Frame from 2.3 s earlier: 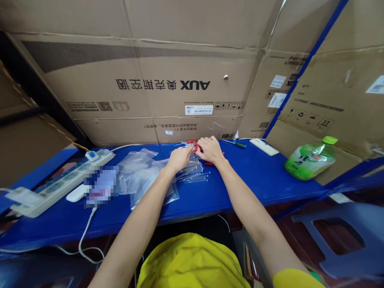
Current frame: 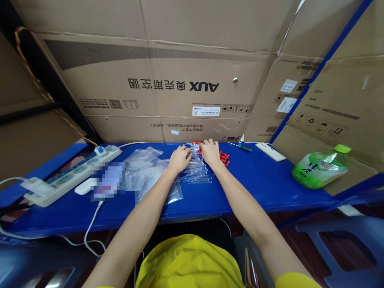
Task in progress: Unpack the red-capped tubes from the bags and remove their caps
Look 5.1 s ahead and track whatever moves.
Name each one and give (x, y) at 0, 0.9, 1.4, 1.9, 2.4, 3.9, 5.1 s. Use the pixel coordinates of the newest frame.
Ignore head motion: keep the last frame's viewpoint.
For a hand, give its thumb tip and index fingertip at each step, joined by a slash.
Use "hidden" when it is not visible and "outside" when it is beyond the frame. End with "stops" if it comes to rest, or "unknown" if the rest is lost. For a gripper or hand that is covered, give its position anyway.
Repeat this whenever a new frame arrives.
red tube cap: hidden (196, 150) (200, 150) (229, 142) (224, 147) hidden hidden
clear plastic tube: hidden (193, 150) (196, 150) (187, 150) (193, 158) hidden hidden
right hand: (203, 148)/(200, 149) (195, 151)/(195, 150) (197, 150)/(198, 150) (227, 139)/(225, 141) (221, 146)/(220, 147) (202, 153)/(201, 152) (197, 151)/(196, 151)

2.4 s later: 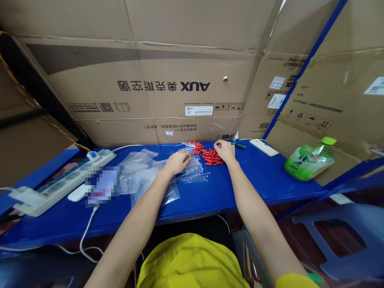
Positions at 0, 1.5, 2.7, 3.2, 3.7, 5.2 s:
red tube cap: hidden hidden (191, 149) (195, 150) (197, 149) (219, 141)
left hand: (188, 159)/(190, 161) (191, 157)/(192, 158) (188, 152)/(189, 154) (191, 152)/(192, 153) (193, 151)/(192, 153) (187, 149)/(186, 152)
right hand: (215, 144)/(215, 145) (197, 153)/(196, 152) (192, 151)/(191, 150) (195, 152)/(195, 153) (197, 150)/(198, 151) (217, 143)/(214, 144)

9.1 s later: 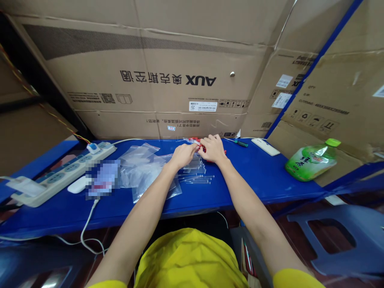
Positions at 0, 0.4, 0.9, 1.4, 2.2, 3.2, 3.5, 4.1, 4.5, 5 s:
red tube cap: (200, 146) (208, 144) (203, 144) (198, 143) hidden (220, 142) hidden hidden hidden hidden
clear plastic tube: (196, 146) (200, 146) (197, 145) (194, 144) (184, 144) (194, 154) hidden hidden hidden hidden
left hand: (197, 148)/(196, 151) (195, 148)/(195, 153) (195, 147)/(197, 145) (194, 147)/(196, 147) (184, 143)/(187, 145) (194, 155)/(195, 156) (193, 150)/(193, 153) (189, 149)/(191, 149) (189, 147)/(192, 146) (192, 148)/(191, 152)
right hand: (200, 148)/(201, 148) (209, 144)/(209, 145) (203, 146)/(203, 147) (197, 142)/(199, 147) (237, 127)/(229, 134) (219, 139)/(217, 144) (211, 139)/(209, 141) (200, 149)/(197, 147) (196, 146)/(191, 142) (194, 149)/(193, 147)

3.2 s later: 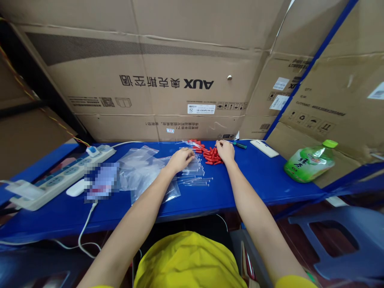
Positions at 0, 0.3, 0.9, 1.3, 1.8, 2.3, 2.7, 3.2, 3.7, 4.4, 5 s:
red tube cap: hidden hidden hidden hidden (194, 149) (195, 148) (225, 139) (219, 139) hidden hidden hidden
clear plastic tube: hidden hidden hidden hidden (190, 149) (192, 149) (184, 149) (192, 155) (193, 157) hidden hidden
left hand: (193, 157)/(194, 158) (191, 152)/(192, 155) (188, 151)/(190, 151) (188, 149)/(191, 148) (191, 150)/(190, 154) (194, 150)/(193, 154) (186, 148)/(184, 154) (194, 156)/(193, 158) (194, 156)/(193, 157) (192, 152)/(192, 153) (189, 149)/(191, 149)
right hand: (217, 141)/(216, 146) (210, 142)/(208, 143) (199, 151)/(196, 150) (194, 148)/(190, 144) (193, 151)/(192, 150) (195, 151)/(196, 150) (221, 139)/(219, 141) (216, 138)/(215, 138) (209, 144)/(211, 147) (204, 148)/(203, 146) (194, 149)/(191, 147)

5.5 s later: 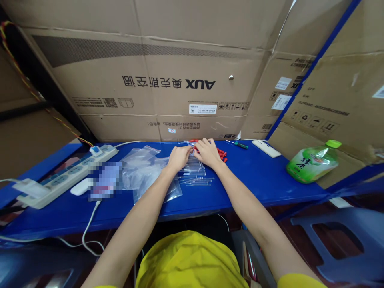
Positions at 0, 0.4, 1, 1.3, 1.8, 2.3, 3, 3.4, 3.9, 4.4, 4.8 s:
red tube cap: (196, 149) (198, 147) (203, 142) (220, 138) (214, 147) hidden hidden hidden hidden hidden hidden
left hand: (191, 150)/(192, 153) (194, 149)/(194, 153) (195, 148)/(195, 153) (193, 150)/(193, 153) (194, 156)/(193, 157) (187, 142)/(188, 151) (191, 146)/(194, 145) (191, 148)/(191, 150) (190, 150)/(191, 151) stops
right hand: (194, 150)/(195, 149) (198, 148)/(198, 147) (208, 141)/(206, 142) (220, 139)/(217, 139) (211, 146)/(213, 148) (202, 146)/(205, 147) (194, 148)/(193, 148) (196, 147)/(193, 141) (195, 151)/(193, 151) stops

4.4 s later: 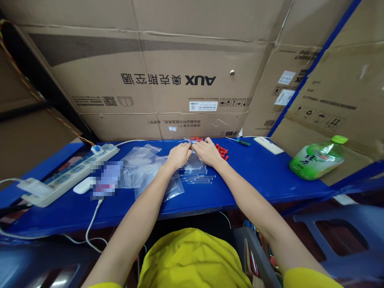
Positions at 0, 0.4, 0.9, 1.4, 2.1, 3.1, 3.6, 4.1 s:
left hand: (190, 150)/(191, 152) (191, 148)/(192, 151) (193, 145)/(192, 151) (194, 146)/(192, 151) (194, 143)/(188, 152) (194, 149)/(194, 148) (196, 147)/(195, 150) (197, 147)/(196, 149)

